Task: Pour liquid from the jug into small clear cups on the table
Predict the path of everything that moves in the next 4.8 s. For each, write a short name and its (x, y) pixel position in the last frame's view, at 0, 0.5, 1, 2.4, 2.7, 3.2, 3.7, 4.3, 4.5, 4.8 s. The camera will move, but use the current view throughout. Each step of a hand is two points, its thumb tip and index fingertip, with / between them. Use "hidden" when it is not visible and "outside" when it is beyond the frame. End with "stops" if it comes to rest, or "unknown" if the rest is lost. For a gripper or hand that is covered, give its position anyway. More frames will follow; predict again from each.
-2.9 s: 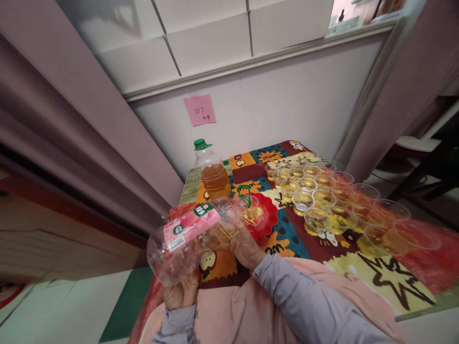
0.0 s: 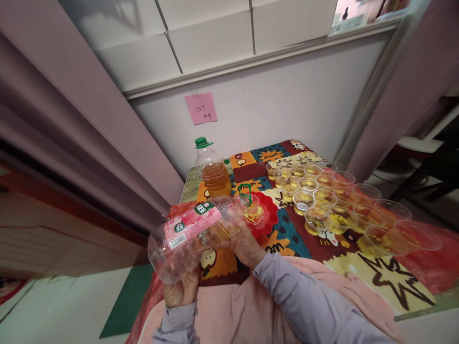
small clear plastic cup: (252, 207) (252, 207) (252, 207) (252, 207) (252, 207) (249, 207) (259, 175) (264, 178) stops
left hand: (165, 266)/(172, 244) (166, 266)/(171, 243) (159, 266)/(162, 247) (197, 263)/(169, 243) stops
right hand: (234, 216)/(224, 210) (235, 216)/(224, 211) (227, 224)/(231, 206) (232, 255)/(233, 243) (256, 208)/(255, 200) (246, 211)/(248, 196) (257, 176)/(258, 161) (261, 182)/(265, 170) stops

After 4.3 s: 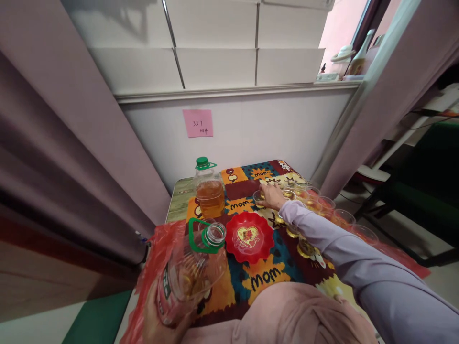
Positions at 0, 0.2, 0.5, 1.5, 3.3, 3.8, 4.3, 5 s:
clear plastic jug with pink label: (191, 273) (191, 273) (191, 273) (189, 269) (205, 264) (194, 267) (192, 257) (195, 251)
small clear plastic cup: hidden hidden hidden (228, 221) (253, 227) stops
left hand: (189, 299)/(156, 277) (190, 298)/(157, 278) (190, 300)/(156, 279) (189, 303)/(156, 280) (166, 289)/(170, 266) unknown
right hand: (257, 202)/(260, 190) (256, 201)/(262, 193) (257, 201)/(262, 192) (226, 228)/(222, 230) (232, 240)/(229, 231) (235, 229)/(227, 231) (236, 222)/(226, 229) (238, 221)/(224, 229)

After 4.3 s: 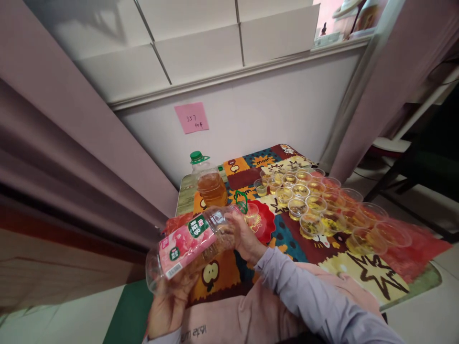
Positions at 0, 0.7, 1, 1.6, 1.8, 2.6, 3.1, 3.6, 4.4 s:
left hand: (164, 267)/(175, 252) (169, 262)/(176, 247) stops

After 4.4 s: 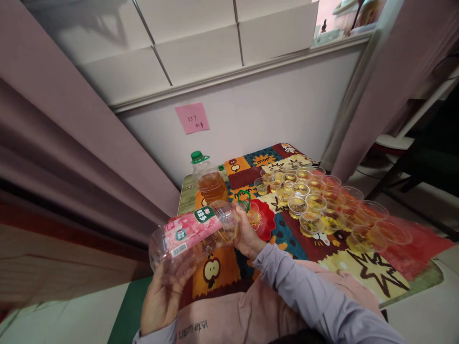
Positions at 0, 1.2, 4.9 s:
right hand: (236, 207)/(219, 215) (236, 207)/(217, 217) (251, 274)/(249, 277)

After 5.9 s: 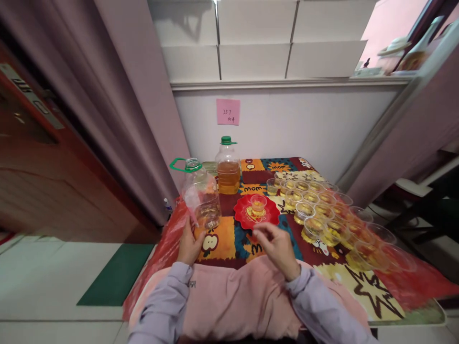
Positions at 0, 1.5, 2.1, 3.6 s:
small clear plastic cup: (258, 205) (303, 215) (292, 206) (291, 223)
right hand: (255, 231)/(253, 231) (303, 222)/(299, 200) (292, 210)/(290, 192) (257, 244)/(258, 226)

